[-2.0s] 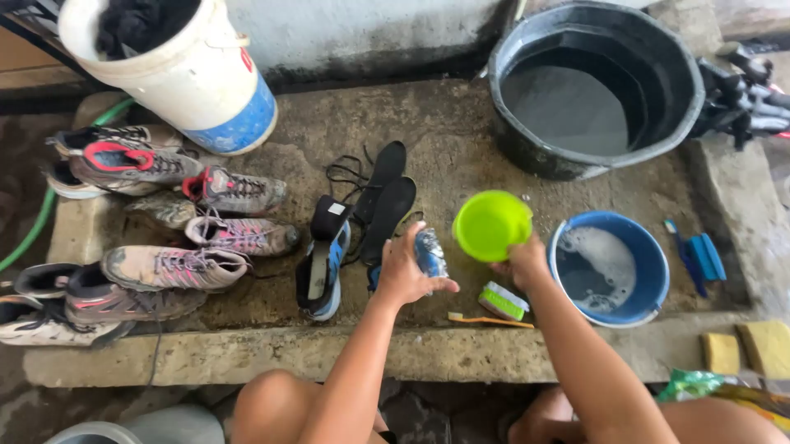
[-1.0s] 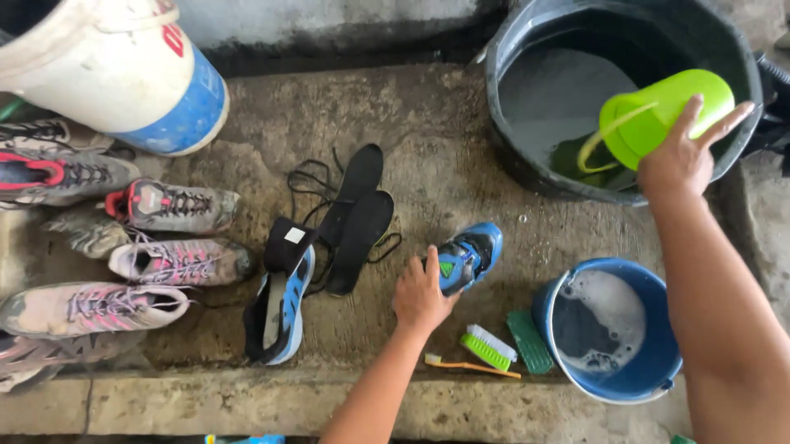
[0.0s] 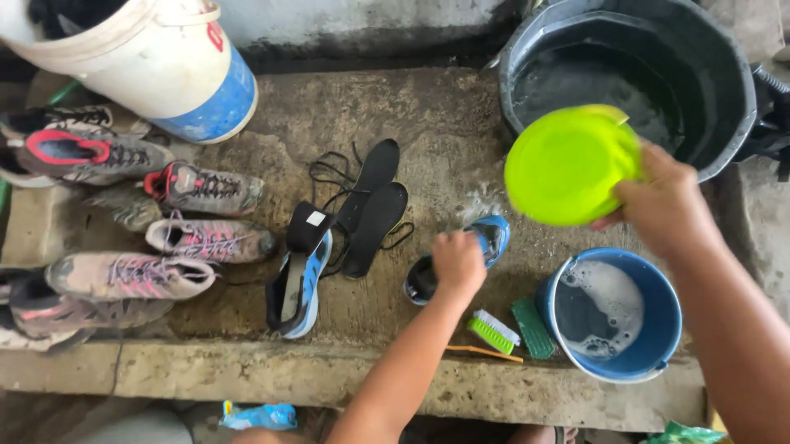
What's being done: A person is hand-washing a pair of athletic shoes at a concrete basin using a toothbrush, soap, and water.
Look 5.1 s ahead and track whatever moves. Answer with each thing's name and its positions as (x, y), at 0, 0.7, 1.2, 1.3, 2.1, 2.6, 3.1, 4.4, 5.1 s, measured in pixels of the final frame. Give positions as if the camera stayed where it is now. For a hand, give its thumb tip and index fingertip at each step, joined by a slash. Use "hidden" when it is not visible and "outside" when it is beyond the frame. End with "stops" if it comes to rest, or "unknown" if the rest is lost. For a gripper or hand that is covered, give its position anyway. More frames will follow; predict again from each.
blue athletic shoe: (459, 257) (460, 246) (451, 243) (451, 252) (446, 266) (435, 249) (402, 244) (445, 295) (437, 238)
small lime-green pail: (571, 165) (570, 220) (530, 250) (541, 249) (524, 236) (541, 207) (500, 245) (495, 338) (495, 338)
left hand: (476, 258)/(471, 244) (454, 285)/(442, 281) (456, 293)/(460, 286) (455, 315)/(446, 300) (477, 285)/(463, 267) (416, 238)/(415, 247) (380, 243)/(393, 241) (416, 226)/(427, 258) (419, 304)/(389, 228)
right hand: (616, 190)/(620, 145) (592, 240)/(605, 192) (565, 262)/(569, 223) (573, 267)/(575, 218) (560, 248)/(550, 216) (572, 229)/(591, 199) (523, 257)/(544, 250) (465, 229)/(460, 252) (535, 188)/(473, 193)

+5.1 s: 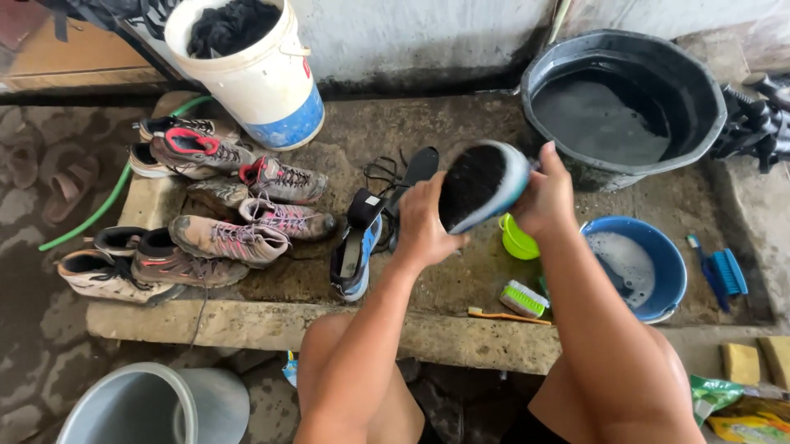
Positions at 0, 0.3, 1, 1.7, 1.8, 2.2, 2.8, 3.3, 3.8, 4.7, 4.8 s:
blue athletic shoe: (479, 187) (465, 205) (461, 184) (450, 187) (442, 187) (455, 186) (466, 181) (441, 177) (463, 182) (499, 237) (505, 245)
left hand: (466, 238)/(446, 174) (437, 235)/(456, 179) (474, 231)/(427, 167) (468, 217)/(424, 171) (467, 208)/(426, 172) (471, 210)/(423, 171) (478, 214)/(428, 168) (463, 192)/(403, 162) (479, 209)/(427, 168) (487, 200)/(480, 205) (463, 192)/(472, 207)
right hand: (549, 145)/(504, 161) (526, 171)/(507, 176) (536, 155)/(500, 183) (515, 197)/(478, 214) (465, 270)/(452, 222) (448, 253)/(442, 239) (466, 248)/(467, 248) (463, 240)/(468, 239) (458, 252)/(464, 226) (544, 170)/(519, 192) (531, 166)/(509, 190)

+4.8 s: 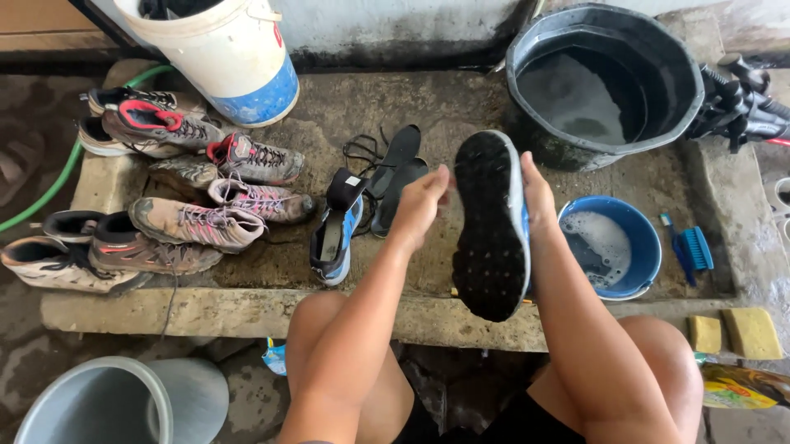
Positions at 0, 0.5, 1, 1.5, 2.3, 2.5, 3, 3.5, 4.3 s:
blue athletic shoe: (491, 224) (477, 231) (470, 237) (479, 203) (437, 207) (435, 206) (440, 206) (468, 220) (476, 239)
left hand: (448, 170)/(457, 185) (457, 156)/(468, 189) (451, 173)/(454, 199) (489, 192)/(474, 178) (417, 220)/(466, 186) (410, 217)/(462, 182) (423, 224)/(463, 178) (477, 242)/(475, 182) (447, 168)/(451, 174)
right hand: (519, 142)/(495, 168) (492, 153)/(482, 191) (501, 167)/(493, 190) (526, 157)/(512, 180) (480, 182)/(464, 196) (481, 185)/(468, 196) (508, 169)/(483, 186) (514, 166)/(486, 169) (493, 169)/(484, 181)

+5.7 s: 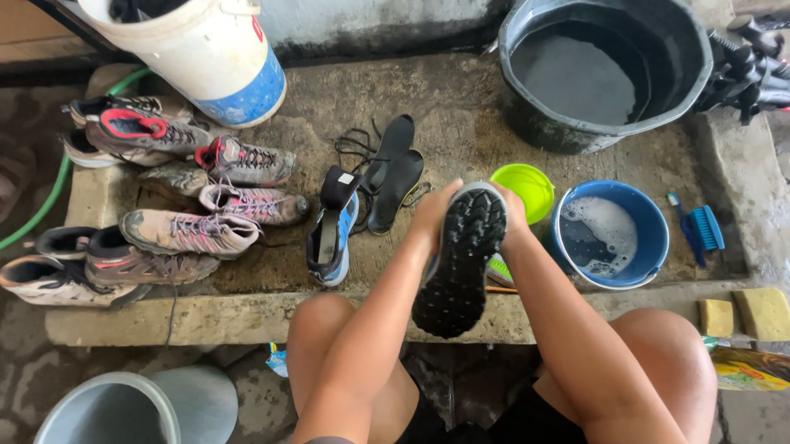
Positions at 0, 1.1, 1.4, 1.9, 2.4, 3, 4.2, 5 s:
blue athletic shoe: (463, 257) (429, 197) (413, 193) (452, 238) (467, 207) (448, 193) (454, 178) (443, 172)
left hand: (474, 181)/(468, 205) (454, 181)/(381, 171) (418, 166)/(362, 181) (411, 247)/(449, 203) (454, 245)/(434, 210) (468, 185)/(435, 188) (476, 190)/(436, 177) (453, 184)/(420, 169)
right hand: (472, 206)/(477, 198) (477, 208)/(487, 177) (450, 257)/(459, 196) (505, 266)/(485, 206) (529, 186)/(540, 170) (467, 249)/(467, 230) (509, 197)/(491, 197) (498, 198)/(487, 204)

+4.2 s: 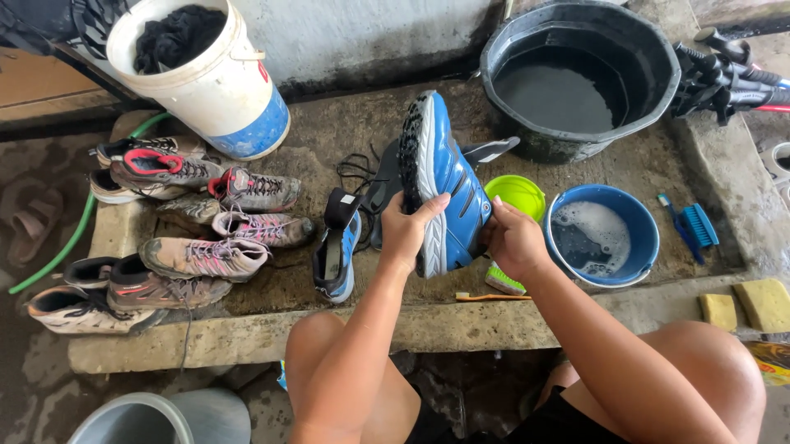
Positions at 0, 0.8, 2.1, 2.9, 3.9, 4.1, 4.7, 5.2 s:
blue athletic shoe: (444, 187) (431, 180) (428, 217) (435, 229) (446, 230) (448, 230) (454, 234) (460, 237)
orange toothbrush: (494, 297) (494, 297) (598, 252) (487, 248) (499, 237) (472, 289) (495, 253) (487, 254)
left hand: (460, 192)/(426, 185) (440, 189)/(411, 180) (432, 199)/(406, 206) (435, 227)/(406, 217) (439, 231)/(416, 219) (434, 232)/(418, 222) (442, 235)/(428, 224) (446, 240)/(433, 229)
right hand: (500, 203)/(483, 205) (489, 204)/(480, 211) (614, 262)/(621, 265) (515, 243)/(515, 247) (530, 236)/(528, 237) (490, 283)/(493, 287) (524, 252)/(522, 257) (518, 254)/(511, 257)

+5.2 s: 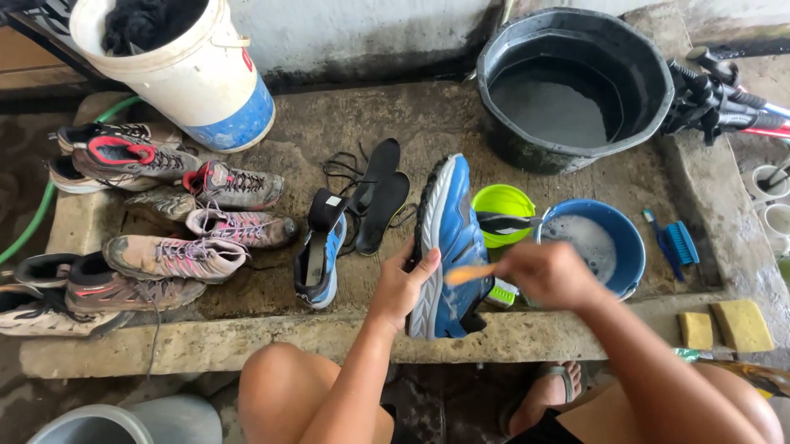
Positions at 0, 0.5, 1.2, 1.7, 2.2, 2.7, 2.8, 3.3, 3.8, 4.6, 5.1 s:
orange toothbrush: (476, 271) (498, 249) (500, 254) (468, 301) (498, 264) (473, 306) (479, 293) (507, 241) (473, 277) (504, 229) (478, 272)
left hand: (434, 251)/(420, 238) (437, 250)/(422, 236) (430, 254)/(429, 245) (436, 250)/(436, 244) (434, 250)/(435, 242) (432, 248)/(432, 238) (432, 247)/(434, 238) (437, 249)/(439, 242) (440, 255)/(443, 247) (443, 243)/(444, 238) (445, 251)/(449, 244)
right hand: (507, 269)/(500, 272) (521, 250)/(524, 253) (520, 257)/(524, 263) (488, 294)/(500, 301) (523, 257)/(529, 265) (492, 298)/(509, 308) (503, 282)/(510, 292) (531, 243)/(538, 251) (493, 275)/(502, 283) (529, 231)/(531, 237) (506, 275)/(502, 281)

